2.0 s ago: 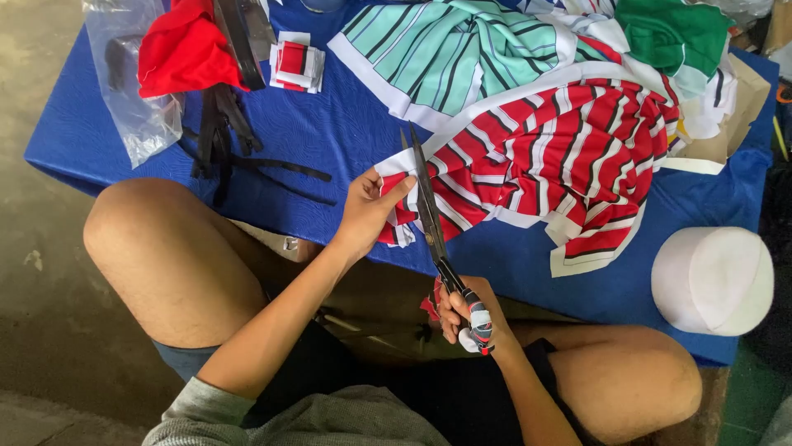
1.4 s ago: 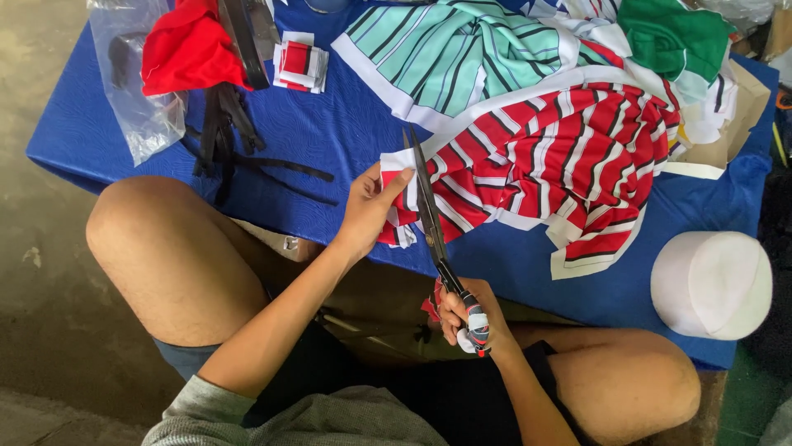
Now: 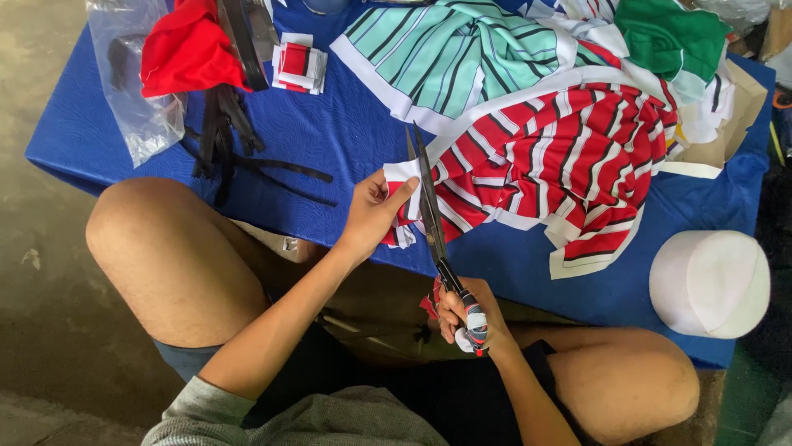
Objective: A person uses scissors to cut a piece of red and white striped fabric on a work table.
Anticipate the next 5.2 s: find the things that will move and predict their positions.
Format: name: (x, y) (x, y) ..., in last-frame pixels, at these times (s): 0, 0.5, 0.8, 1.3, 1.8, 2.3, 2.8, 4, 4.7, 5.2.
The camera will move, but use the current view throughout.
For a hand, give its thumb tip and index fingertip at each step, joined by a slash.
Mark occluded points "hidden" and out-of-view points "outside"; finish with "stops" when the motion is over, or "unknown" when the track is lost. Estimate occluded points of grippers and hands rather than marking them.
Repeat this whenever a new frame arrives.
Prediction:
large black scissors: (436, 242) (438, 242) (439, 241) (440, 238) (441, 238) (440, 236) (456, 235) (541, 186) stops
red and white striped fabric: (557, 164) (557, 165) (557, 163) (558, 165) (558, 165) (558, 164) (578, 165) stops
small red and white fabric strip: hidden hidden hidden hidden hidden hidden (399, 196) (465, 176) (447, 213) (446, 211)
left hand: (422, 176)/(416, 184) (415, 186)/(411, 190) (414, 190)/(410, 191) (420, 191)/(414, 195) (425, 187)/(423, 187) (416, 195)/(411, 199) (417, 180)/(414, 184) (466, 144)/(476, 109) (459, 219)/(468, 201) (445, 211)/(466, 194)
right hand: (441, 293)/(443, 307) (443, 297)/(443, 305) (443, 293)/(443, 304) (449, 299)/(442, 302) (449, 292)/(444, 299) (448, 292)/(442, 298) (453, 278)/(449, 291) (470, 213)/(467, 220) (465, 219)/(448, 213) (452, 224)/(440, 208)

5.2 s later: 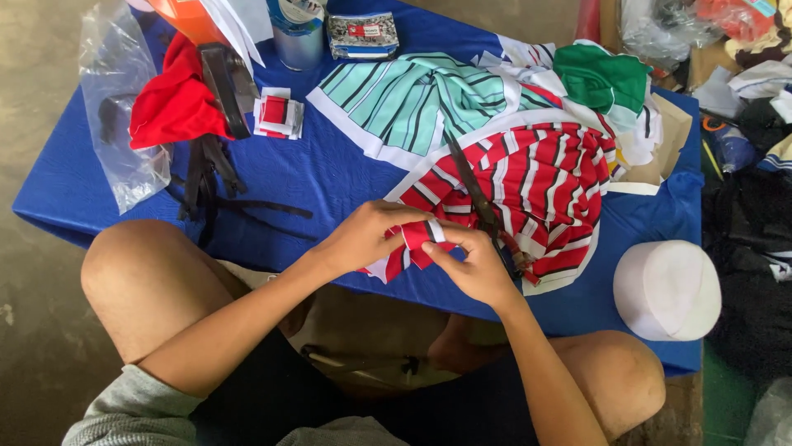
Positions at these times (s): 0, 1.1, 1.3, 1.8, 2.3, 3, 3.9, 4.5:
small red and white fabric strip: (416, 237) (424, 227) (426, 228) (426, 223) (433, 225) (415, 233) (427, 226) (410, 234)
left hand: (415, 237)/(433, 220) (428, 237)/(420, 243) (423, 236)/(418, 241) (426, 238)/(421, 249) (418, 238)/(407, 255) (417, 232)/(414, 204) (421, 235)/(420, 253) (414, 223)/(405, 197)
right hand: (422, 248)/(411, 234) (443, 222)/(442, 223) (445, 221)/(446, 223) (440, 226)/(445, 208) (452, 218)/(455, 206) (426, 239)/(425, 228) (443, 223)/(443, 210) (424, 239)/(428, 226)

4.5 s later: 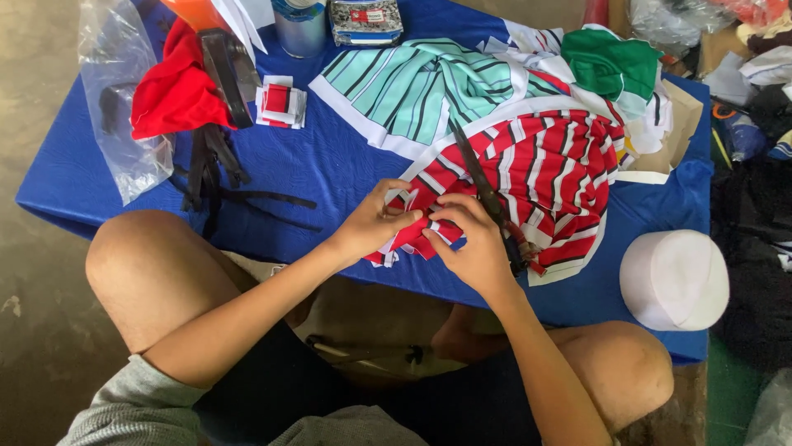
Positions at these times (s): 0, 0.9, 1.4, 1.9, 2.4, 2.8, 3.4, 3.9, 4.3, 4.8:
left hand: (419, 214)/(410, 188) (426, 226)/(436, 203) (431, 229)/(425, 240) (418, 219)/(406, 182) (432, 232)/(438, 199) (429, 219)/(425, 230) (421, 208)/(437, 198) (429, 219)/(448, 204) (427, 236)/(430, 211) (416, 213)/(401, 180)
right hand: (429, 230)/(433, 217) (444, 222)/(440, 210) (452, 215)/(449, 206) (421, 232)/(430, 210) (438, 222)/(439, 214) (444, 212)/(439, 213) (437, 220)/(436, 218) (431, 223)/(433, 219) (438, 213)/(440, 208) (423, 231)/(428, 217)

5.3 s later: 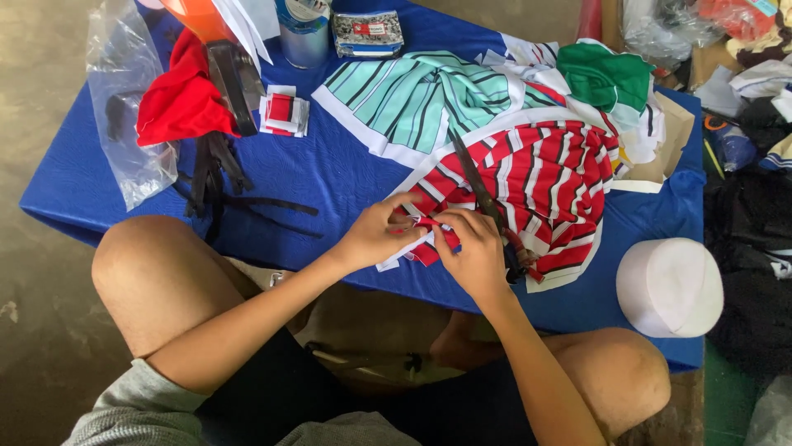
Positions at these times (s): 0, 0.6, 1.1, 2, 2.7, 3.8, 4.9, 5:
small red and white fabric strip: (424, 224) (425, 223) (407, 226) (427, 230) (425, 234) (424, 233) (417, 236) (417, 237)
left hand: (425, 233)/(423, 197) (424, 237)/(427, 238) (424, 206)/(425, 210) (424, 236)/(427, 238) (420, 237)/(420, 244) (435, 241)/(433, 235) (419, 222)/(427, 227) (419, 219)/(430, 224)
right hand: (436, 226)/(434, 220) (443, 224)/(439, 214) (420, 236)/(423, 227) (431, 216)/(420, 225) (432, 227)/(434, 222) (427, 236)/(437, 206) (423, 240)/(435, 205) (422, 241)/(430, 210)

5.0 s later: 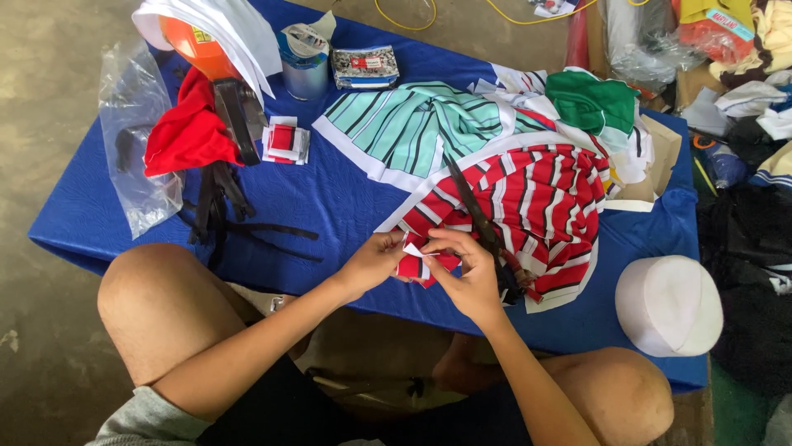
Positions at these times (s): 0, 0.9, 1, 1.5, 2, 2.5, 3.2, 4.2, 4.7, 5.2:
small red and white fabric strip: (415, 258) (408, 243) (407, 240) (397, 225) (294, 120) (313, 148) (306, 160) (290, 132) (276, 128) (285, 138)
left hand: (417, 240)/(427, 244) (397, 217)/(410, 223) (416, 226)/(412, 216) (398, 220)/(403, 214) (294, 130)/(292, 125) (308, 152)/(310, 144) (320, 200)/(331, 206) (297, 231)/(312, 241) (313, 278)/(324, 285) (323, 300)/(331, 307)
right hand: (419, 262)/(427, 232) (424, 262)/(415, 256) (422, 263)/(413, 257) (417, 257)/(421, 245) (427, 260)/(428, 261) (428, 261)/(428, 266) (310, 148)/(315, 148) (303, 138)/(314, 137) (295, 128)/(295, 126) (297, 135)/(308, 133)

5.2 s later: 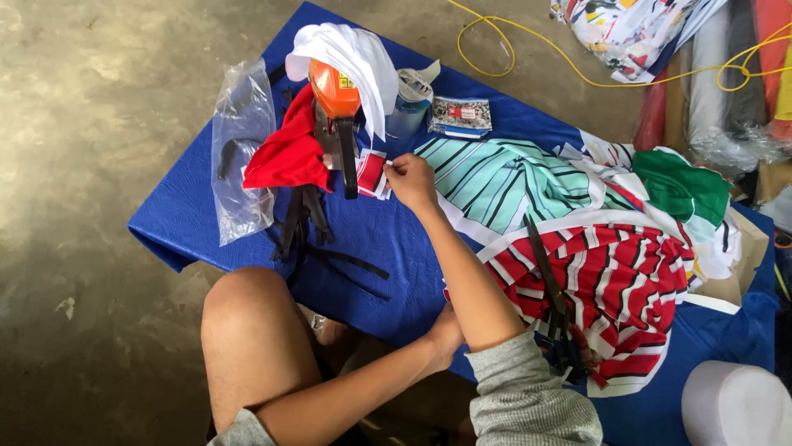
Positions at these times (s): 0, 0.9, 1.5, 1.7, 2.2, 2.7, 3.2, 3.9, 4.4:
large black scissors: (554, 299) (554, 299) (555, 290) (550, 292) (547, 300) (544, 304) (556, 290) (560, 268) (551, 275)
red and white striped fabric: (592, 289) (592, 289) (597, 284) (589, 286) (582, 287) (582, 287) (579, 288) (583, 286) (574, 279)
left hand: (374, 336)/(380, 343) (486, 305)/(485, 311) (502, 354)/(510, 301) (487, 332)/(500, 302) (453, 308)/(468, 298) (459, 309)/(473, 295) (420, 266)/(434, 242) (452, 271)/(452, 266) (483, 281)/(489, 236)
right hand: (381, 169)/(389, 168) (368, 189)/(372, 160) (543, 317)/(560, 308) (543, 341)/(564, 329) (544, 358)/(559, 343) (528, 352)/(541, 350) (532, 342)/(531, 327) (541, 307)/(543, 323) (537, 305)/(531, 317)

